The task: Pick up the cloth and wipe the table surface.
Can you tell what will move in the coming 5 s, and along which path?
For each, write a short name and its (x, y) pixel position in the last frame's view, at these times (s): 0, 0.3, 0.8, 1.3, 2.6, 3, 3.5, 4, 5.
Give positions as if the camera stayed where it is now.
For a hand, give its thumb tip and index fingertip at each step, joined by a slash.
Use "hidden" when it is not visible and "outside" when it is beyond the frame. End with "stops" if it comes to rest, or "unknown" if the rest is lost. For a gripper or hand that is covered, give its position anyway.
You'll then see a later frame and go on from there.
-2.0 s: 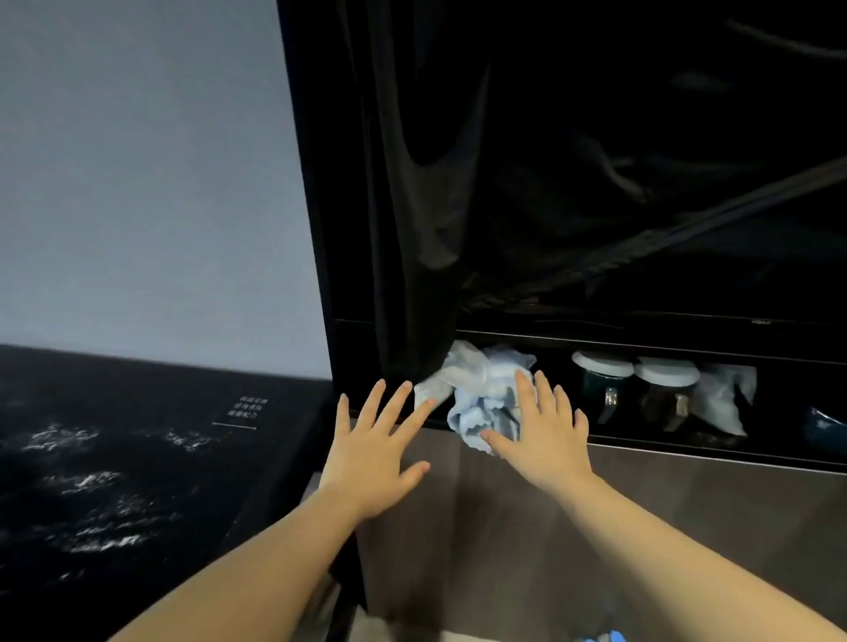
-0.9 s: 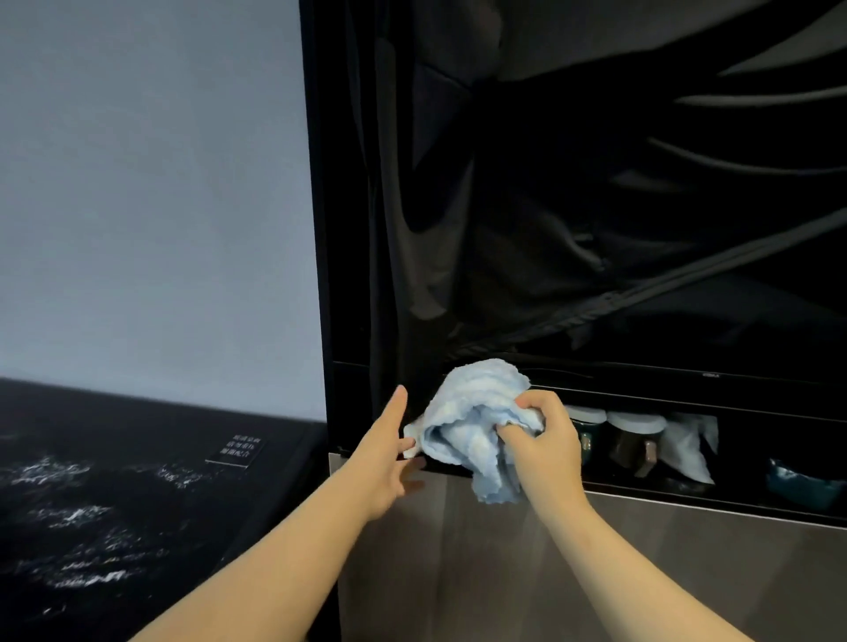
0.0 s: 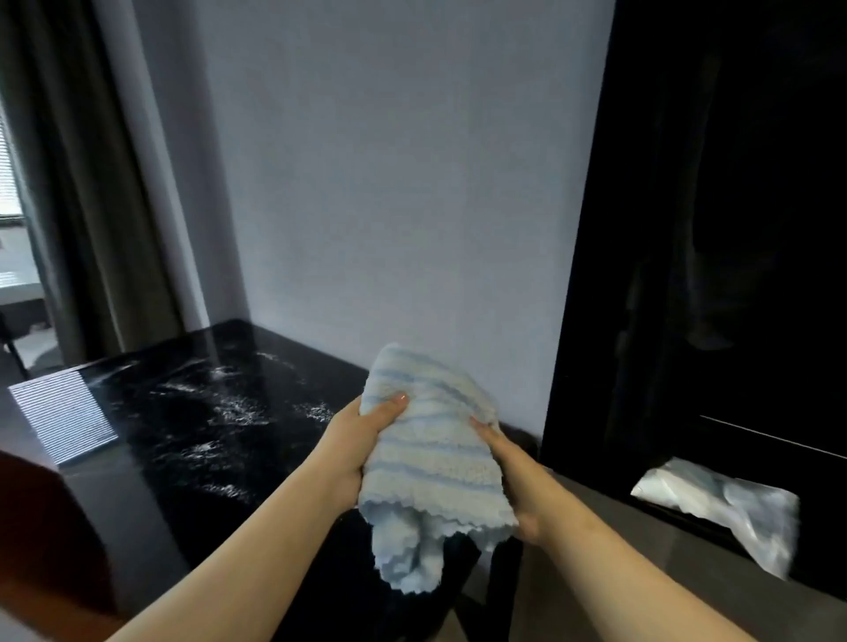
light blue striped cloth: (431, 463) (394, 473) (338, 509) (471, 473) (497, 455) (482, 450) (476, 438) (438, 462) (460, 468)
left hand: (409, 394)/(413, 395) (373, 407)/(361, 396) (345, 440)/(361, 452) (363, 467)/(359, 442) (403, 489)/(371, 456) stops
right hand: (459, 420)/(442, 413) (400, 427)/(385, 430) (325, 447)/(329, 450) (465, 432)/(474, 412) (478, 443)/(481, 428) (469, 436)/(468, 428) (461, 418)/(459, 406) (418, 447)/(413, 442) (438, 455)/(440, 453)

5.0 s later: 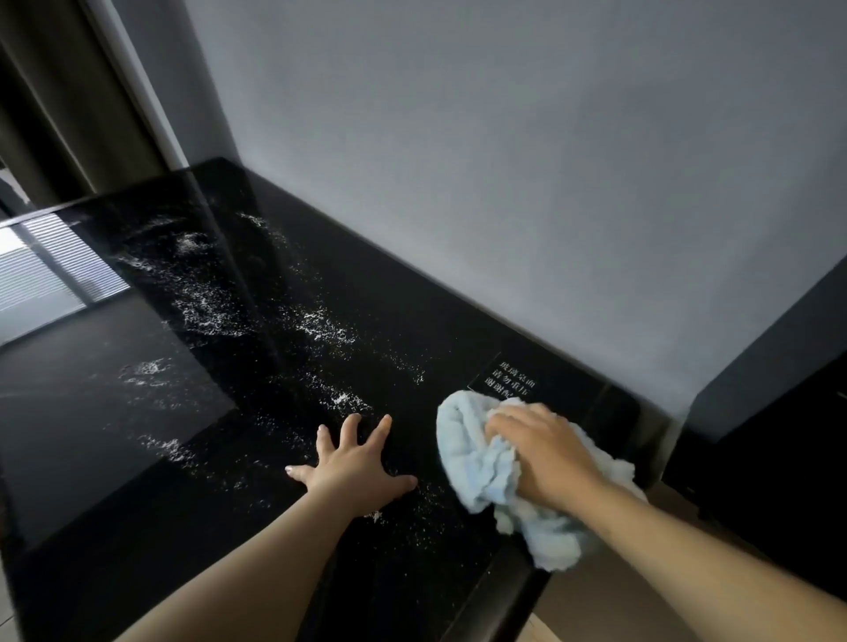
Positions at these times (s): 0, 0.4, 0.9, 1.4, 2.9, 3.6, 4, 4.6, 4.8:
light blue striped cloth: (523, 474) (515, 483) (509, 531) (506, 525) outside outside outside outside outside
left hand: (419, 475)/(388, 409) (419, 477)/(388, 410) (401, 463)/(386, 421) (348, 526)/(321, 464) (184, 629)/(231, 572) (158, 637)/(211, 581) (108, 585)/(167, 534) (76, 561)/(144, 527) (71, 563)/(137, 531)
right hand: (490, 451)/(491, 436) (479, 459)/(483, 453) (459, 509)/(484, 511) (482, 488)/(476, 441) outside/(336, 623) outside outside outside outside

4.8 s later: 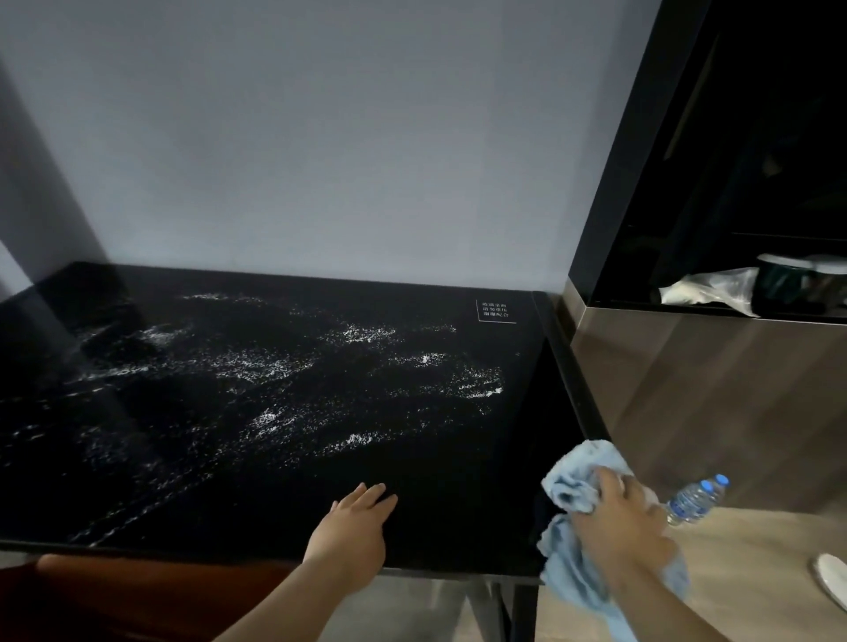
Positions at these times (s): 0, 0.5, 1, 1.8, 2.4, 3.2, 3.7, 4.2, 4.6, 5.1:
light blue striped cloth: (598, 529) (608, 537) (573, 508) (597, 414) (531, 404) (531, 363) (518, 333) (506, 321) (503, 335) (497, 321)
left hand: (377, 522)/(396, 481) (377, 504)/(399, 477) (422, 478)/(416, 430) (459, 414)/(428, 360) (446, 404)/(415, 354) (442, 351)/(415, 320) stops
right hand: (584, 491)/(593, 461) (595, 491)/(613, 460) (534, 487)/(546, 446) (590, 383)/(596, 359) (502, 402)/(489, 379) (504, 347)/(494, 334) (503, 316)/(496, 310) (493, 307)/(488, 304) (480, 324)/(472, 324) (484, 302)/(478, 296)

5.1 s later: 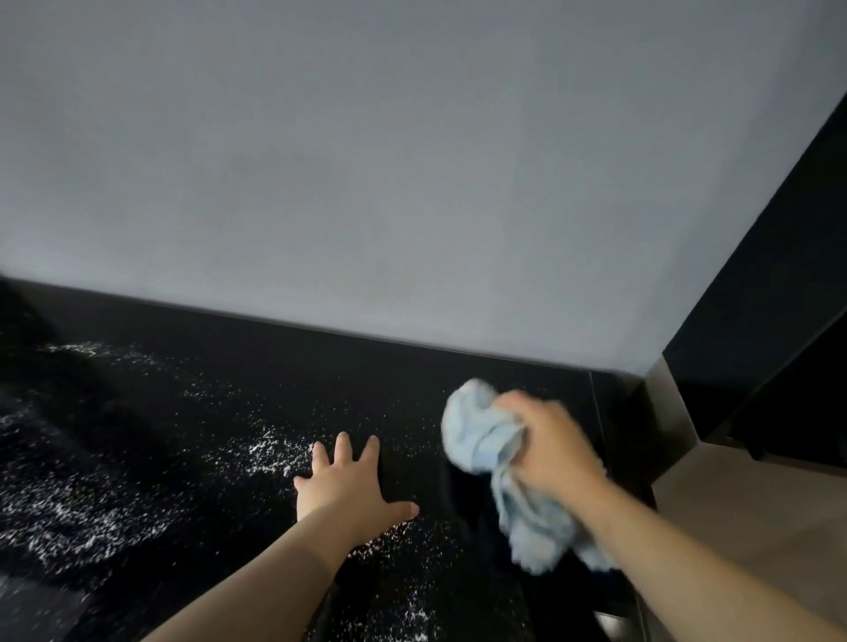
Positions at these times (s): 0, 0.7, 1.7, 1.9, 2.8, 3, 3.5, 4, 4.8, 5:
light blue striped cloth: (516, 474) (576, 418) (504, 398) (474, 465) (524, 506) (568, 461) (581, 459) (619, 551) (563, 629) outside
left hand: (417, 502)/(372, 426) (416, 503)/(372, 426) (415, 505)/(373, 426) (418, 504)/(376, 428) (414, 502)/(376, 426) (403, 509)/(378, 433) (402, 508)/(379, 430) (376, 549)/(375, 489) (351, 601)/(364, 535) (348, 624)/(359, 553)
right hand: (496, 430)/(487, 412) (545, 381)/(555, 362) (477, 390)/(454, 362) (421, 451)/(402, 445) (484, 486)/(469, 473) (545, 428)/(532, 399) (544, 434)/(530, 401) (578, 519)/(572, 464) (550, 577)/(529, 520) (510, 641)/(549, 560)

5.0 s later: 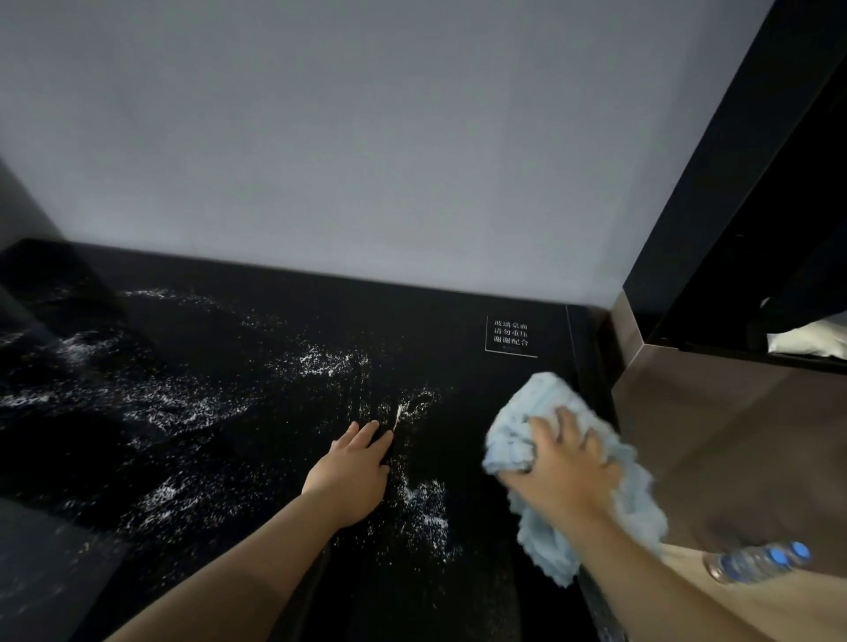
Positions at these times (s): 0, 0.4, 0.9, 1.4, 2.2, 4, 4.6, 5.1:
light blue striped cloth: (562, 473) (575, 464) (571, 435) (495, 385) (414, 417) (410, 370) (495, 403) (537, 453)
left hand: (387, 457)/(391, 420) (381, 464)/(389, 426) (347, 430)/(327, 388) (319, 410)/(322, 381) (309, 377)/(307, 349) (301, 381)/(309, 364) (297, 429)/(309, 402) (297, 456)/(310, 420)
right hand: (499, 463)/(528, 418) (547, 447)/(554, 395) (544, 404)/(553, 367) (485, 361)/(478, 334) (400, 390)/(376, 363) (395, 353)/(380, 331) (473, 386)/(472, 349) (514, 422)/(508, 383)

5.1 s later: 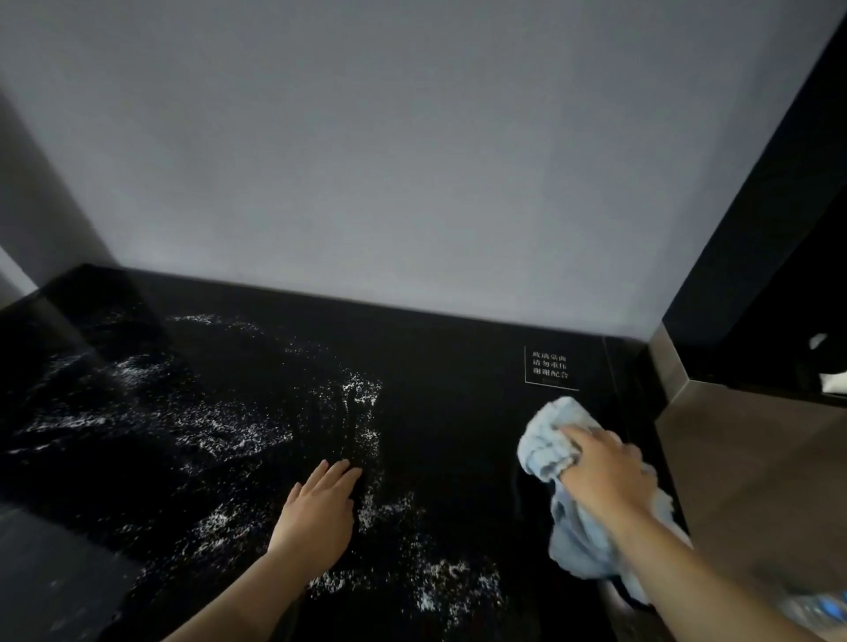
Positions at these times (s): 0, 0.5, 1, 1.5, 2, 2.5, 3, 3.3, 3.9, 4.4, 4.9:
light blue striped cloth: (589, 492) (570, 510) (568, 530) (506, 537) (476, 519) (407, 594) (402, 561) (348, 550) (399, 486) (480, 478) (552, 457)
left hand: (346, 487)/(356, 451) (349, 503)/(361, 459) (370, 498)/(377, 453) (459, 451)/(478, 463) (414, 472)/(410, 446) (498, 571)/(443, 499) (454, 539)/(434, 475) (398, 531)/(394, 484) (440, 469)/(437, 430) (517, 485)/(521, 448) (587, 474)/(602, 435)
right hand: (565, 459)/(555, 418) (554, 482)/(554, 435) (542, 506)/(544, 452) (466, 502)/(496, 418) (502, 523)/(508, 465) (524, 542)/(523, 497) (526, 569)/(527, 509) (529, 565)/(525, 514) (575, 530)/(580, 479) (649, 533)/(667, 489) (680, 536)/(679, 498)

